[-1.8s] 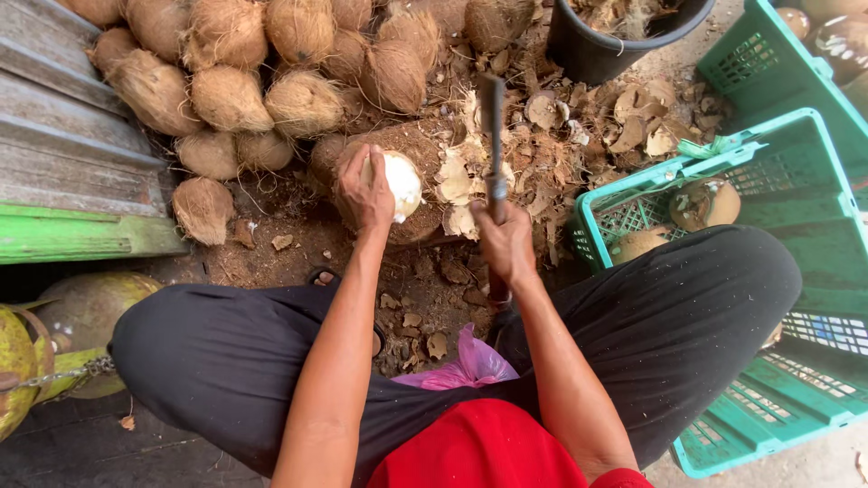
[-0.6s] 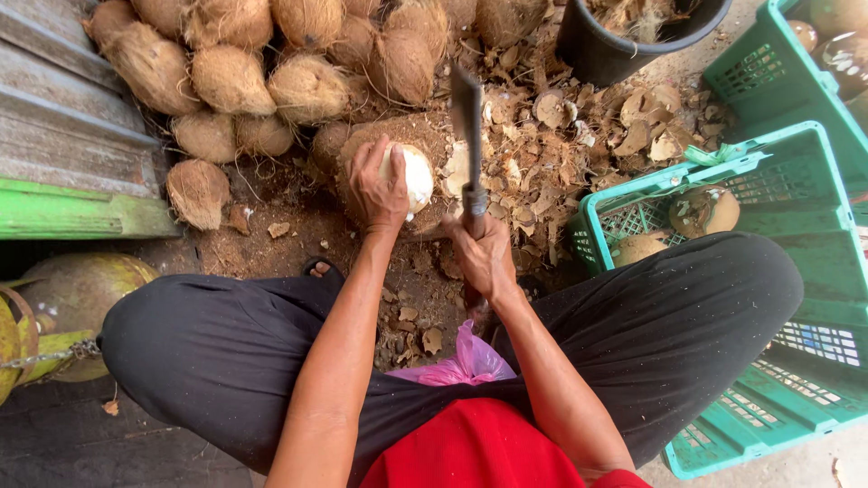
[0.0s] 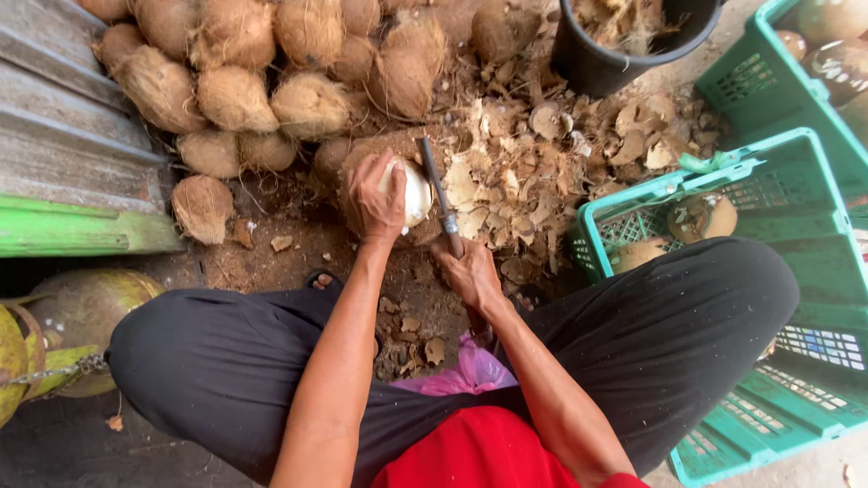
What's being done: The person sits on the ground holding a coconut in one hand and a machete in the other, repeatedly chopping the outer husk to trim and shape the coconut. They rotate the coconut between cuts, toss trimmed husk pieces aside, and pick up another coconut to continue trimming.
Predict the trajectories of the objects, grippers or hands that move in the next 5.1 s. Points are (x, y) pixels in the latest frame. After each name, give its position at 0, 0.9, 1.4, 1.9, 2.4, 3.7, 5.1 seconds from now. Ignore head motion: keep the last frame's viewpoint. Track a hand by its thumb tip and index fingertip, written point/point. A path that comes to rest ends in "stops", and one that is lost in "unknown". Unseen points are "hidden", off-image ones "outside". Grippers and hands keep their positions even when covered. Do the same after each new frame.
white peeled coconut: (403, 194) (416, 195) (414, 195) (409, 195) (392, 192) (405, 189) (390, 174)
machete with wooden handle: (445, 211) (470, 206) (465, 207) (474, 211) (465, 202) (443, 210) (457, 193)
left hand: (396, 166)/(388, 154) (401, 167)/(401, 155) (397, 168)/(395, 154) (392, 166)/(391, 155) (425, 202)/(378, 170) (389, 150)/(388, 159) (364, 136)/(376, 159)
right hand: (435, 246)/(447, 263) (456, 237)/(471, 256) (460, 243)/(469, 259) (465, 245)/(477, 257) (459, 238)/(470, 248) (443, 230)/(453, 251) (440, 225)/(464, 245)

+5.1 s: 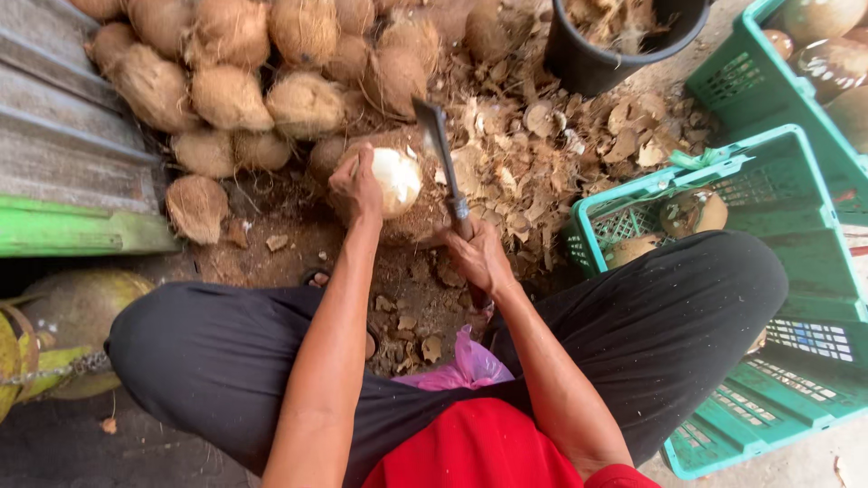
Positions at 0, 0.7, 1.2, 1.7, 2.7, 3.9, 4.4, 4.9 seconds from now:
white peeled coconut: (389, 180) (397, 190) (400, 191) (402, 193) (401, 190) (379, 182) (383, 183) (387, 182)
machete with wooden handle: (456, 198) (450, 202) (455, 205) (444, 214) (476, 191) (433, 205) (446, 201) (456, 189)
left hand: (364, 143)/(376, 166) (370, 157)/(375, 163) (375, 164)/(378, 170) (379, 160)/(383, 171) (373, 158)/(382, 168) (372, 157)/(359, 149) (381, 161)/(370, 147) (385, 162)/(370, 149)
right hand: (439, 229)/(462, 249) (449, 232)/(450, 246) (445, 239)/(454, 255) (443, 233)/(449, 250) (455, 221)/(465, 242) (420, 232)/(437, 249) (435, 229)/(437, 244) (440, 223)/(448, 246)

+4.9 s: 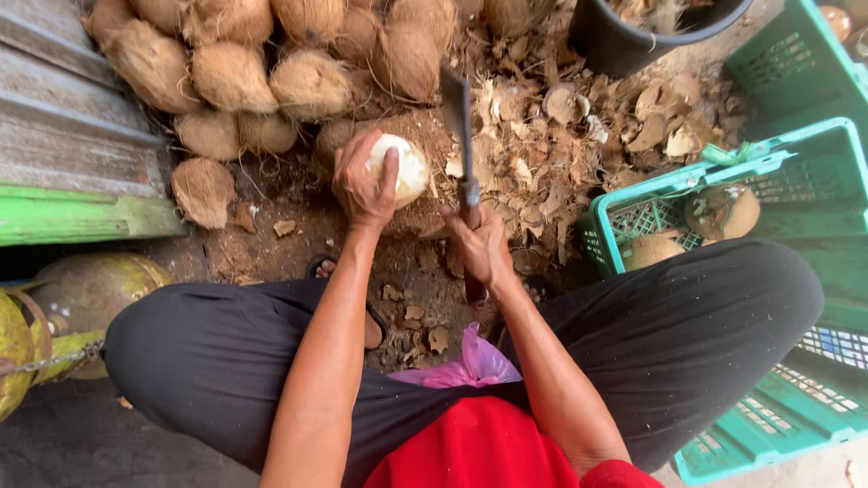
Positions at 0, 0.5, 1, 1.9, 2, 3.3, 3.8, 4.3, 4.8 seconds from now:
machete with wooden handle: (468, 179) (464, 176) (458, 190) (448, 201) (454, 192) (480, 183) (468, 186) (475, 181) (481, 177)
left hand: (393, 150)/(379, 135) (377, 142)/(367, 135) (381, 147)/(367, 139) (387, 155)/(371, 147) (384, 151)/(369, 142) (380, 147)/(368, 139) (378, 149)/(366, 140) stops

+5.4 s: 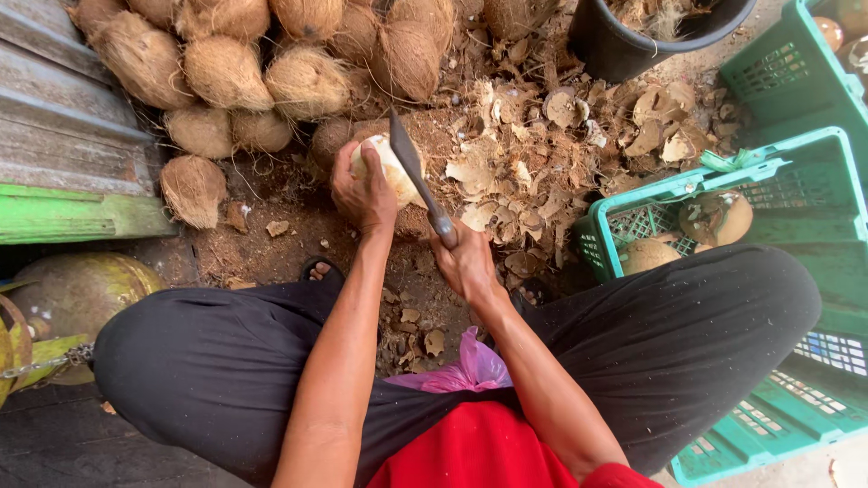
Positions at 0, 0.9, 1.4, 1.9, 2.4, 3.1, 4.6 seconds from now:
white peeled coconut: (387, 171) (386, 163) (385, 168) (382, 167) (387, 163) (396, 162) (404, 157)
machete with wooden handle: (434, 209) (478, 176) (472, 179) (438, 191) (478, 173) (450, 190) (470, 184)
left hand: (366, 146)/(363, 148) (369, 135)/(365, 133) (362, 138)/(365, 137) (359, 138)/(362, 138) (401, 144)/(364, 128) (380, 126)/(381, 134) (404, 130)/(380, 125)
right hand: (437, 228)/(441, 247) (446, 208)/(457, 230) (438, 211)/(450, 232) (428, 224)/(439, 240) (460, 208)/(470, 215) (445, 218)/(452, 234) (455, 228)/(475, 237)

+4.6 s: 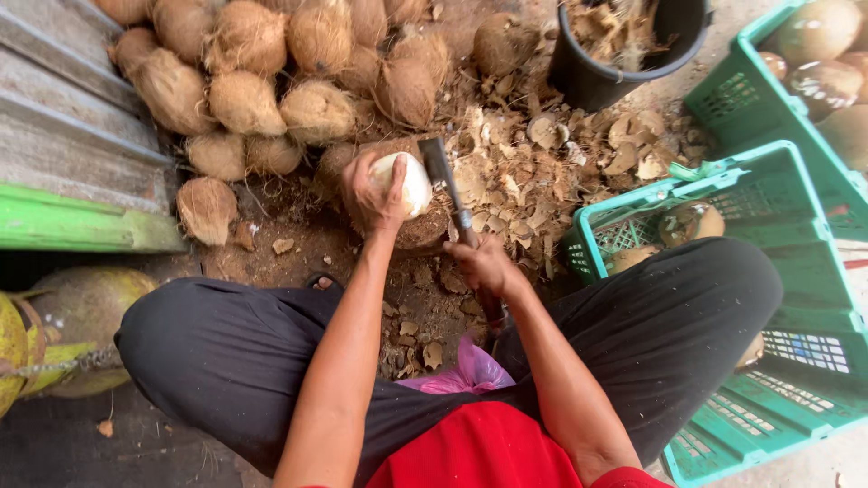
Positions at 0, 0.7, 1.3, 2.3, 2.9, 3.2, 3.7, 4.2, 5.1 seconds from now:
white peeled coconut: (399, 186) (378, 189) (399, 193) (398, 198) (385, 201) stops
machete with wooden handle: (460, 209) (466, 199) (455, 209) (457, 211) (460, 201) (433, 219) (443, 214) (439, 214) (464, 208)
left hand: (399, 161)/(377, 158) (364, 155)/(352, 162) (388, 161)/(385, 165) (390, 172)/(388, 171) (361, 174)/(368, 178) (368, 178)/(367, 175) (374, 177)/(369, 169) stops
right hand: (447, 249)/(466, 257) (448, 229)/(468, 246) (442, 240)/(455, 260) (442, 240)/(438, 254) (440, 232)/(456, 251) (427, 242)/(446, 264) (430, 250)/(435, 261) (434, 251)/(439, 258) (438, 234)/(441, 247)

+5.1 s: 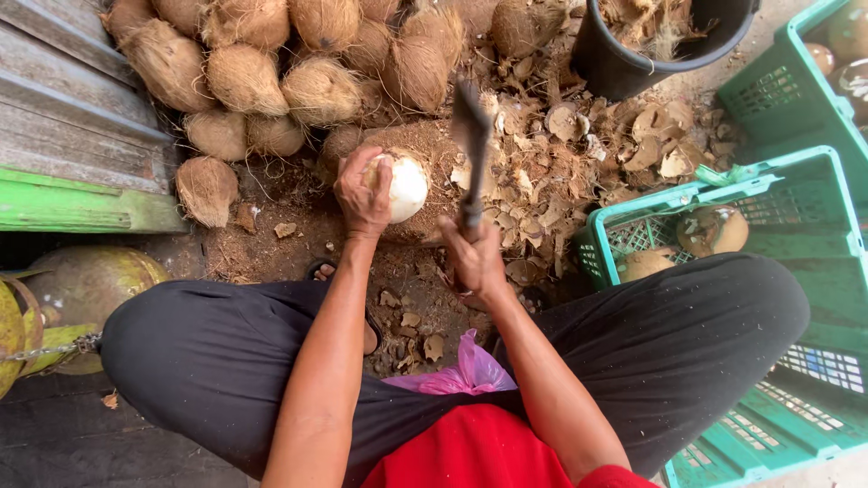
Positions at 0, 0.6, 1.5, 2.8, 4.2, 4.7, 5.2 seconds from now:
machete with wooden handle: (472, 199) (451, 195) (459, 193) (447, 204) (463, 200) (456, 202) (447, 209)
left hand: (384, 162)/(381, 153) (387, 151)/(385, 146) (383, 160)/(381, 152) (369, 148)/(381, 158) (380, 151)/(387, 148) (377, 147)/(387, 159) (380, 143)/(393, 157)
right hand: (443, 226)/(446, 239) (440, 236)/(452, 241) (444, 228)/(450, 244) (442, 233)/(455, 252) (458, 236)/(469, 251) (455, 238)/(460, 252) (447, 231)/(455, 253)

